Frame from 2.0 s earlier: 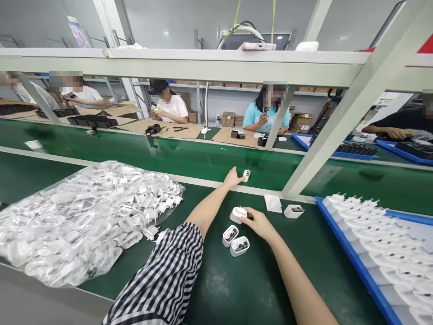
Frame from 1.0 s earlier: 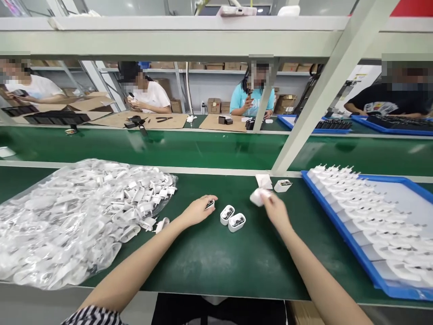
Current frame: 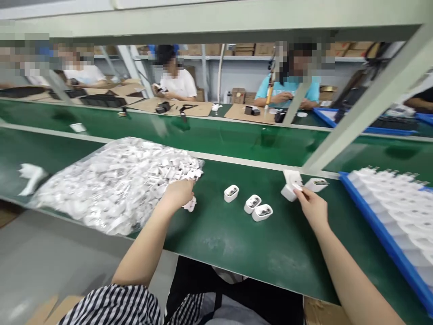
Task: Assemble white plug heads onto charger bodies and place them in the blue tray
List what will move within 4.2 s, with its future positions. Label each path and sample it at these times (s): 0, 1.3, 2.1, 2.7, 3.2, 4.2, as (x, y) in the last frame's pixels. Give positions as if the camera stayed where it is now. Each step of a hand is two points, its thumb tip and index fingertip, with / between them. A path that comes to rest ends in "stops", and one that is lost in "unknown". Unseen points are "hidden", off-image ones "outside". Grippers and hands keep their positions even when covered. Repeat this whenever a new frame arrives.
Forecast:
white charger with plug head: (290, 190) (294, 181) stops
white charger body: (231, 193) (237, 191) (246, 182) (248, 184) (247, 186) (292, 189)
white plug head: (190, 204) (246, 173) (248, 177) (249, 179) hidden hidden
left hand: (190, 193)/(194, 186) (238, 197)/(235, 189) (249, 184)/(247, 174) (249, 186)/(246, 180) (246, 189)/(248, 182) (211, 170)/(210, 169)
right hand: (295, 189)/(292, 190) (247, 172)/(248, 169) (248, 179)/(245, 175) (252, 184)/(247, 182) (252, 185)/(251, 184) (264, 200)/(259, 192)

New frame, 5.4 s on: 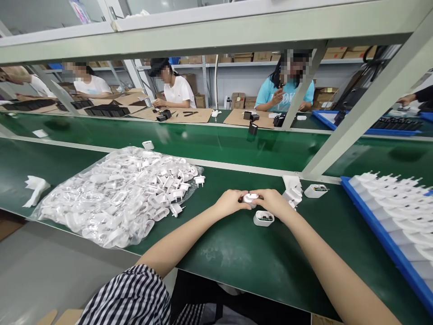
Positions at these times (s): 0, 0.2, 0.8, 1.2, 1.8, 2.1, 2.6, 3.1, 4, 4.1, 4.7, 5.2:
white charger with plug head: (294, 188) (294, 188) (294, 188) (294, 188) (294, 188) (294, 188) (294, 188) (294, 188) (294, 188) (294, 188) (294, 188) (305, 197)
white charger body: (290, 198) (290, 198) (290, 198) (290, 198) (290, 198) (290, 198) (290, 198) (290, 198) (290, 198) (290, 198) (290, 198) (304, 207)
white charger body: (250, 201) (251, 200) (252, 200) (269, 207) (287, 217) (287, 217) (287, 217) (287, 217) (287, 217) (287, 217) (287, 217) (309, 220)
white charger body: (264, 218) (264, 218) (264, 218) (264, 218) (264, 218) (265, 222) (247, 217) (247, 217) (250, 224) (262, 236) (280, 217) (295, 225)
white plug head: (251, 197) (252, 195) (253, 196) (271, 202) hidden hidden hidden hidden hidden hidden hidden hidden
white plug head: (200, 181) (200, 181) (200, 181) (201, 180) (263, 208) (276, 204) (251, 212) (248, 213) (252, 220) (267, 235) (285, 215) (304, 225)
left hand: (251, 205)/(251, 198) (250, 203)/(247, 199) (251, 206)/(246, 201) (200, 180)/(202, 177) (263, 211)/(261, 206) (265, 226)/(268, 212) (247, 222)/(249, 208) (249, 222)/(250, 211) (252, 232)/(250, 224) (265, 250)/(265, 213) (286, 230)/(279, 189) (304, 239)/(305, 197)
right hand: (253, 199)/(247, 195) (255, 200)/(249, 197) (254, 200)/(252, 201) (272, 208)/(275, 210) (267, 218)/(259, 203) (275, 204)/(271, 201) (250, 213)/(247, 208) (249, 216)/(245, 209) (252, 228)/(251, 226) (271, 249)/(267, 234) (310, 203)/(306, 193) (327, 193)/(308, 194)

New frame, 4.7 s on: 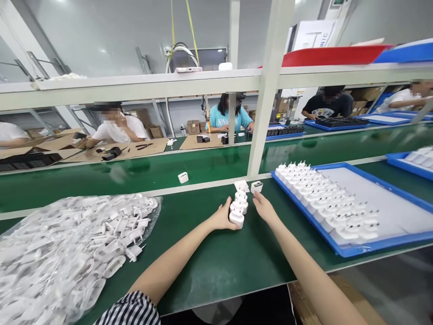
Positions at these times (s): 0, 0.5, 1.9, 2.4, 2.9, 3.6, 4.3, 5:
white charger with plug head: (242, 195) (247, 195) (392, 230) hidden hidden hidden hidden hidden
white charger body: (240, 201) (248, 203) (260, 215) stops
white charger body: (237, 209) (250, 212) (264, 223) stops
white charger body: (236, 218) (247, 221) (269, 233) stops
white charger body: (183, 177) (183, 177) (217, 171) (216, 222) (209, 233) (213, 229) stops
white plug head: (237, 215) (250, 217) (271, 229) stops
left hand: (240, 228)/(230, 195) (253, 229)/(247, 195) (220, 171)/(215, 168) (216, 232)/(214, 217) (153, 220)/(155, 211) (214, 237)/(214, 222) (215, 233)/(211, 220) (209, 233)/(206, 233)
right hand: (250, 198)/(247, 191) (256, 188)/(248, 192) (402, 222)/(393, 222) unknown

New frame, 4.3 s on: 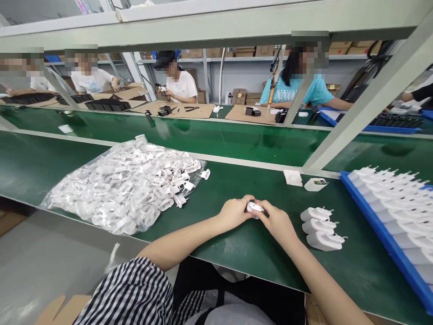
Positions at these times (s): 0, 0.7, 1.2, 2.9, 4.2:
white charger body: (254, 210) (253, 210) (254, 213) (331, 245) (331, 245)
white charger body: (141, 139) (141, 139) (141, 139) (141, 139) (244, 190)
white plug head: (256, 207) (255, 202) (256, 208) (338, 243) (338, 243)
left hand: (257, 215)/(254, 200) (252, 212)/(248, 211) (255, 213)/(252, 206) (203, 186)/(207, 177) (242, 202)/(242, 189)
right hand: (256, 209)/(253, 207) (257, 209)/(256, 212) (258, 212)/(254, 209) (289, 258)/(284, 238) (249, 194)/(242, 189)

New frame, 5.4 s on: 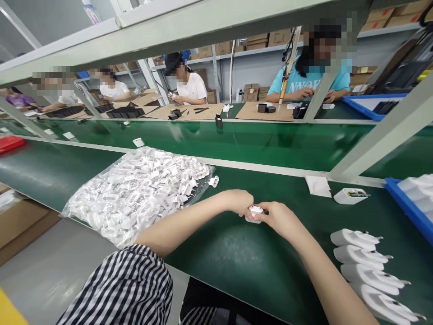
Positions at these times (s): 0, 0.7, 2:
white charger body: (254, 217) outside (380, 298)
white plug head: (256, 210) outside (391, 295)
white plug head: (214, 181) (214, 180) (258, 221)
left hand: (251, 216)/(243, 216) (216, 183)/(212, 173) (261, 211)/(249, 225)
right hand: (256, 213)/(254, 214) outside (258, 229)/(251, 211)

